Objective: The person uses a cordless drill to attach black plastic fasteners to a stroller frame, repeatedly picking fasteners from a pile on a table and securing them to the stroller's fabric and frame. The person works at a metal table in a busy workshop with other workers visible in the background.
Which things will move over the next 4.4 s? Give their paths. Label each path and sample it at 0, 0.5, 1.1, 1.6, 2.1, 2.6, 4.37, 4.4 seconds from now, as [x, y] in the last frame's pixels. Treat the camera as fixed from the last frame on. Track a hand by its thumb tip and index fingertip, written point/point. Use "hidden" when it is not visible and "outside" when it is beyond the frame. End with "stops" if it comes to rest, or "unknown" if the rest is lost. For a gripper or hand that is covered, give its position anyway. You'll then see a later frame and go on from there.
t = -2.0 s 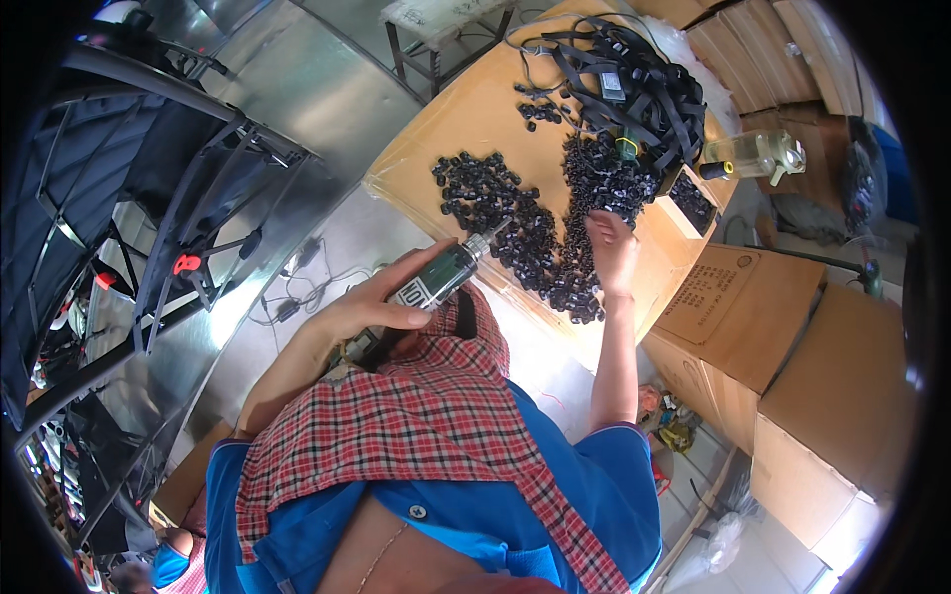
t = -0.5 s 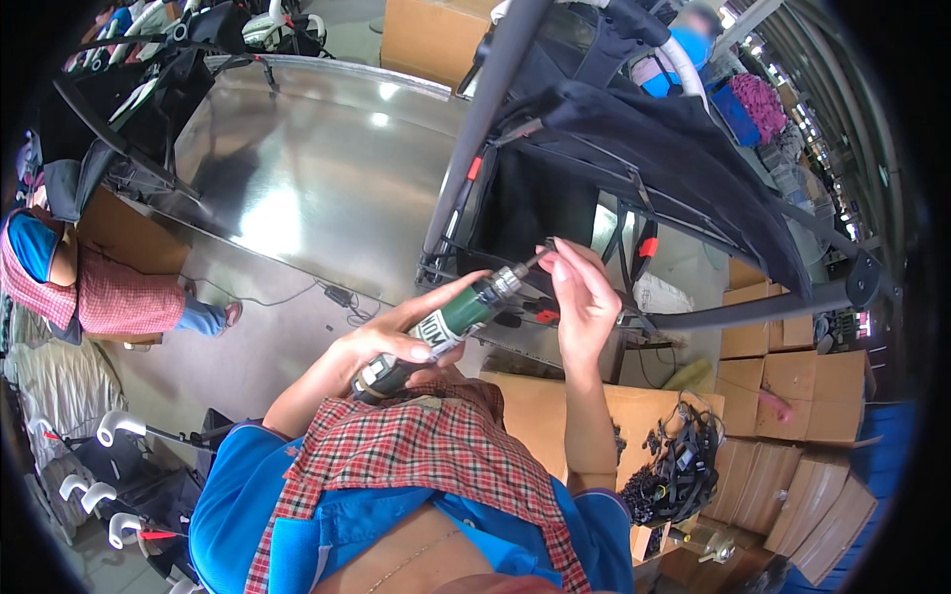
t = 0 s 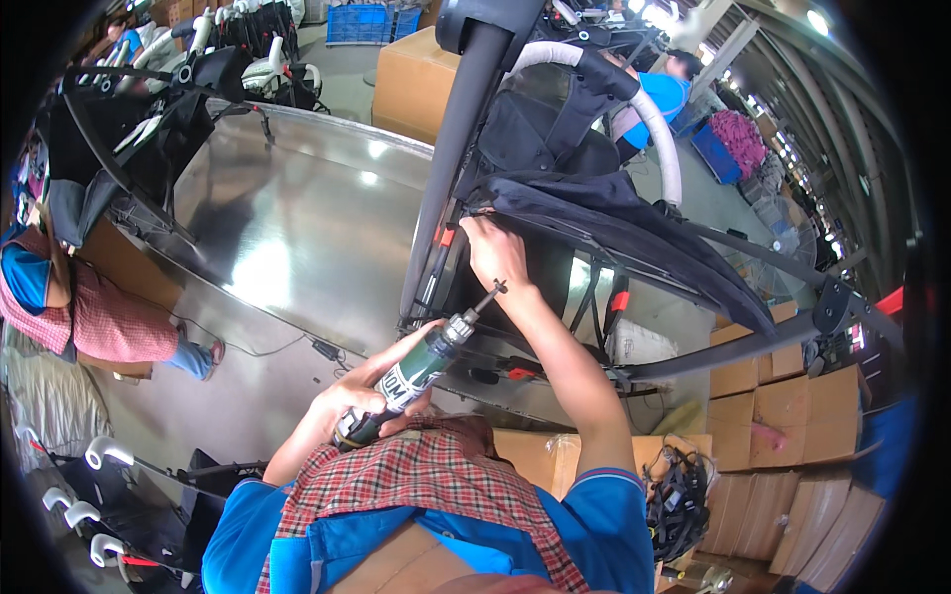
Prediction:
green electric drill: [415, 371] [436, 356] [448, 315] [454, 306] [456, 304] [460, 300] [566, 506] [567, 506]
black stroller with white handles: [580, 230] [581, 221] [574, 213] [579, 210] [575, 210] [580, 208] [578, 238] [578, 238]
black plastic fastener: [501, 287] [499, 259] [472, 207] [477, 207] hidden hidden hidden hidden
left hand: [383, 408]/[442, 325] [438, 386]/[450, 305] [481, 328]/[438, 268] [487, 324]/[443, 262] [492, 320]/[445, 262] [485, 318]/[448, 258] [572, 524]/[580, 497] [572, 524]/[580, 498]
right hand: [473, 229]/[467, 223] [464, 224]/[474, 227] [467, 224]/[469, 217] [475, 219]/[477, 210] [478, 217]/[479, 217] [480, 214]/[483, 214] [605, 524]/[606, 524] [605, 524]/[606, 524]

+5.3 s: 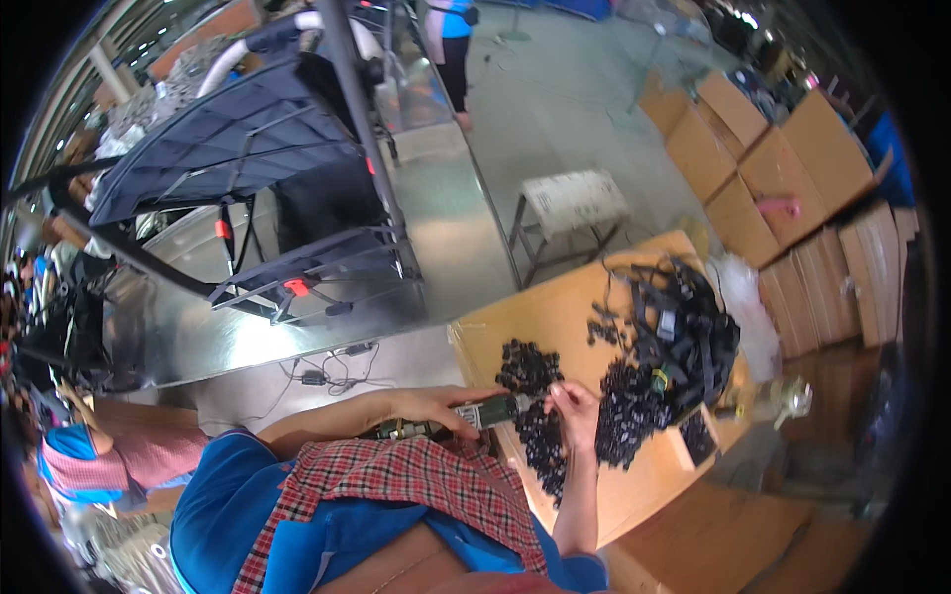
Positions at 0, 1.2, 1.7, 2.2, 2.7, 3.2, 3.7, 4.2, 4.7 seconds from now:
green electric drill: [470, 416] [464, 409] [376, 377] [266, 344] [271, 320] [280, 297] [325, 232] [334, 230] [348, 230]
black stroller with white handles: [267, 171] [267, 171] [267, 171] [267, 171] [258, 165] [276, 161] stops
black plastic fastener: hidden [589, 361] [487, 303] [318, 250] [310, 218] [318, 196] [348, 158] [354, 158] hidden
left hand: [475, 435]/[507, 387] [458, 437]/[501, 379] [375, 407]/[417, 328] [248, 371]/[304, 292] [256, 342]/[294, 272] [274, 312]/[299, 248] [340, 239]/[327, 200] [351, 231]/[333, 195] [363, 235]/[338, 195]
right hand: [552, 388]/[551, 388] [585, 368]/[594, 354] [488, 314]/[490, 294] [433, 203]/[436, 183] [371, 140]/[356, 129] [376, 149]/[381, 139] [349, 156]/[353, 143] [361, 161]/[361, 150] [369, 156]/[370, 152]

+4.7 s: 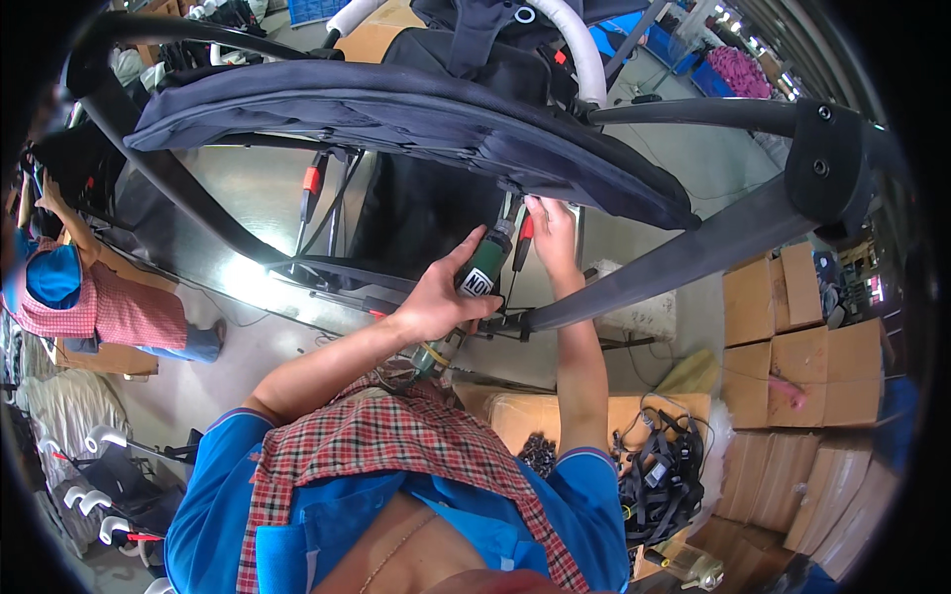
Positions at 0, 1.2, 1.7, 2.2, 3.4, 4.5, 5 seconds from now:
green electric drill: [475, 282] [232, 252] [307, 213] [312, 212] [390, 416] [459, 522] [464, 527]
black stroller with white handles: [446, 148] [446, 147] [448, 156] [464, 150] [423, 221] stops
left hand: [493, 305]/[481, 231] [220, 221]/[222, 195] [333, 170]/[341, 197] [350, 169]/[350, 190] [408, 429]/[420, 403] [452, 552]/[498, 501] [463, 556]/[496, 505]
right hand: [528, 198]/[529, 191] [530, 201]/[545, 185] [549, 222]/[540, 228] [548, 207]/[544, 215] [575, 504]/[578, 502] [543, 509]/[535, 504] [554, 545]/[558, 541]

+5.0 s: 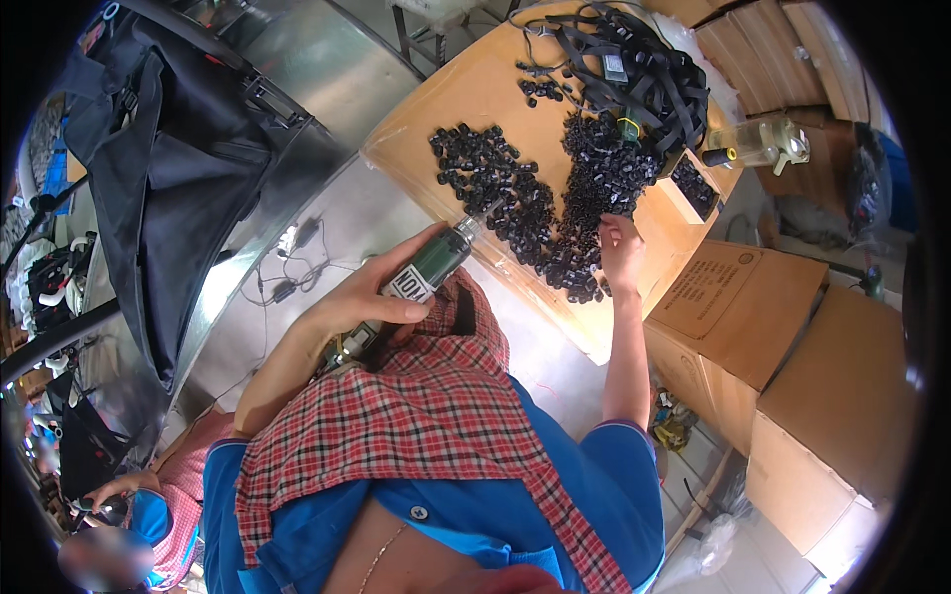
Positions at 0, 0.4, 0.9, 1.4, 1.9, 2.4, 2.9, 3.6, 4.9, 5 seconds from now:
green electric drill: [415, 281] [418, 280] [296, 302] [136, 426] [100, 435] [85, 412] [90, 405] [57, 396] [39, 385] [40, 386]
black stroller with white handles: [171, 148] [171, 148] [171, 148] [171, 148] [130, 119] [36, 272] [15, 336] [18, 333] [21, 288] [38, 260]
black plastic fastener: hidden hidden [406, 51] [50, 268] [29, 366] [22, 345] [29, 336] hidden hidden hidden
left hand: [428, 312]/[442, 227] [431, 314]/[448, 227] [314, 375]/[311, 183] [160, 489]/[106, 328] [118, 475]/[73, 373] [100, 452]/[63, 353] [101, 444]/[69, 347] [64, 432]/[31, 336] [36, 395]/[14, 348] [38, 398]/[14, 348]
right hand: [602, 223]/[601, 215] [608, 223]/[610, 214] [410, 70]/[405, 34] [69, 279]/[31, 248] [208, 86]/[215, 42] unknown

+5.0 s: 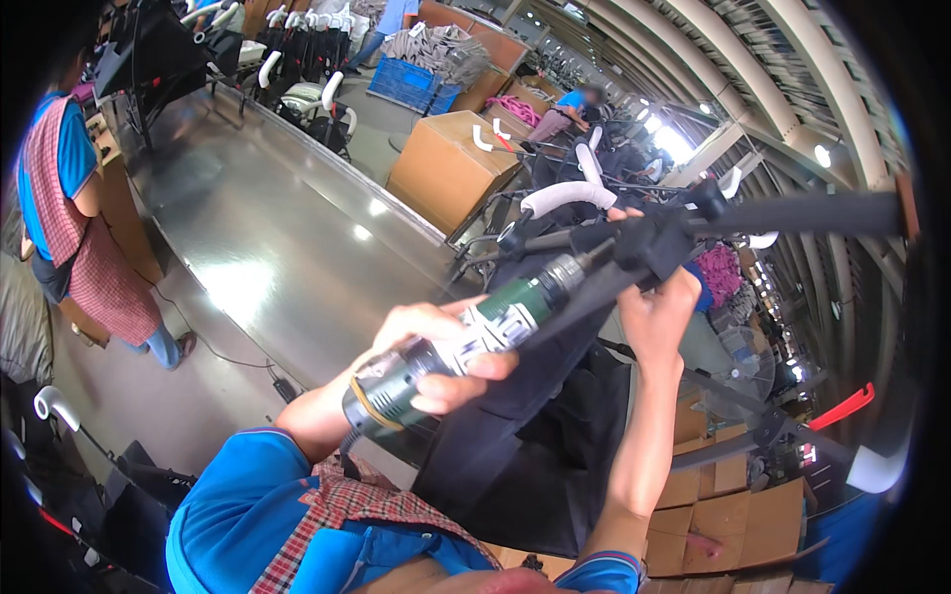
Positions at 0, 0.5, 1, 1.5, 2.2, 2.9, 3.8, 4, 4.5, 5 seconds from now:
green electric drill: [468, 343] [324, 430] [323, 475] [282, 438] [383, 410] [396, 410] [396, 298] [391, 311] [360, 353] [415, 336]
black stroller with white handles: [557, 356] [553, 369] [451, 304] [240, 159] [219, 131] stops
black stroller with white handles: hidden hidden [610, 232] [610, 232] [610, 232] [595, 242] [530, 255] [522, 252] [547, 346] [545, 338]
left hand: [452, 321]/[536, 310] [325, 395]/[344, 400] [322, 446]/[336, 458] [282, 421]/[295, 435] [397, 398]/[397, 402] [406, 400]/[406, 411] [437, 268]/[420, 250] [430, 284]/[412, 266] [430, 339]/[411, 316] [458, 315]/[441, 333]
right hand: [618, 261]/[626, 221] [685, 456]/[683, 444] [480, 357]/[471, 349] [291, 251]/[290, 251] [579, 341]/[584, 339] [627, 300]/[614, 307] [631, 297]/[632, 293] [611, 297]/[608, 297] [651, 451]/[618, 443] [584, 409]/[569, 411]

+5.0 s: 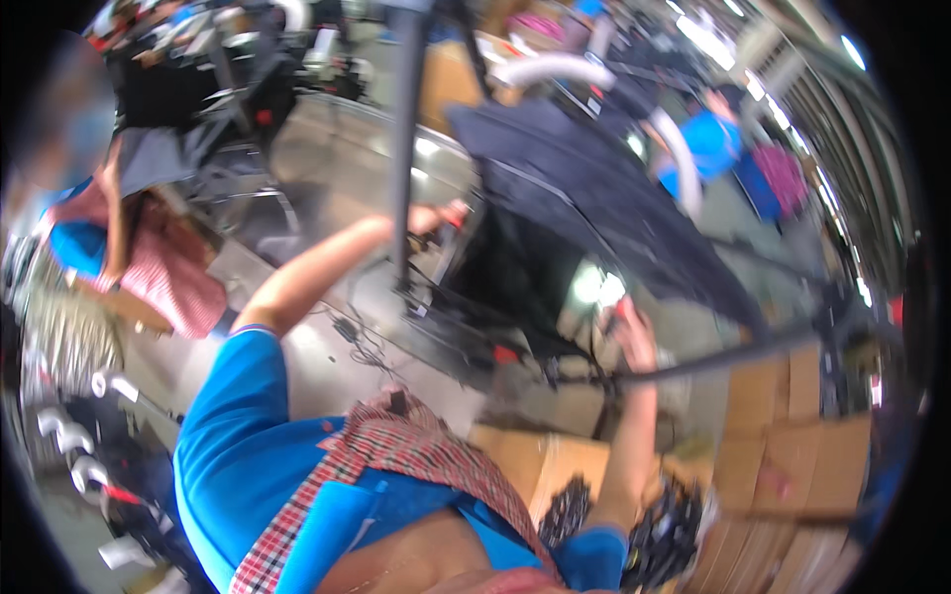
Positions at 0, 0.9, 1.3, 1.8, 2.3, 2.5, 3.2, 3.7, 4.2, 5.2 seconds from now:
green electric drill: [426, 233] [427, 255] [332, 306] [479, 437] [521, 498] [525, 508] [539, 534] [542, 534] [544, 533] [367, 338]
black stroller with white handles: [565, 215] [575, 241] [556, 292] stops
left hand: [464, 203]/[458, 228] [478, 241]/[473, 257] [365, 266]/[380, 281] [498, 452]/[498, 437] [538, 519]/[536, 489] [540, 529]/[540, 499] [537, 558]/[558, 529] [545, 553]/[555, 527] [547, 554]/[574, 521] [304, 393]/[445, 280]
right hand: [628, 300]/[614, 304] [641, 310]/[629, 312] [681, 423]/[670, 417] [588, 548]/[590, 546] [594, 542]/[597, 544] [596, 542]/[598, 543] [585, 539]/[589, 533] [592, 556]/[597, 552] [612, 565]/[616, 562] [540, 277]/[567, 221]

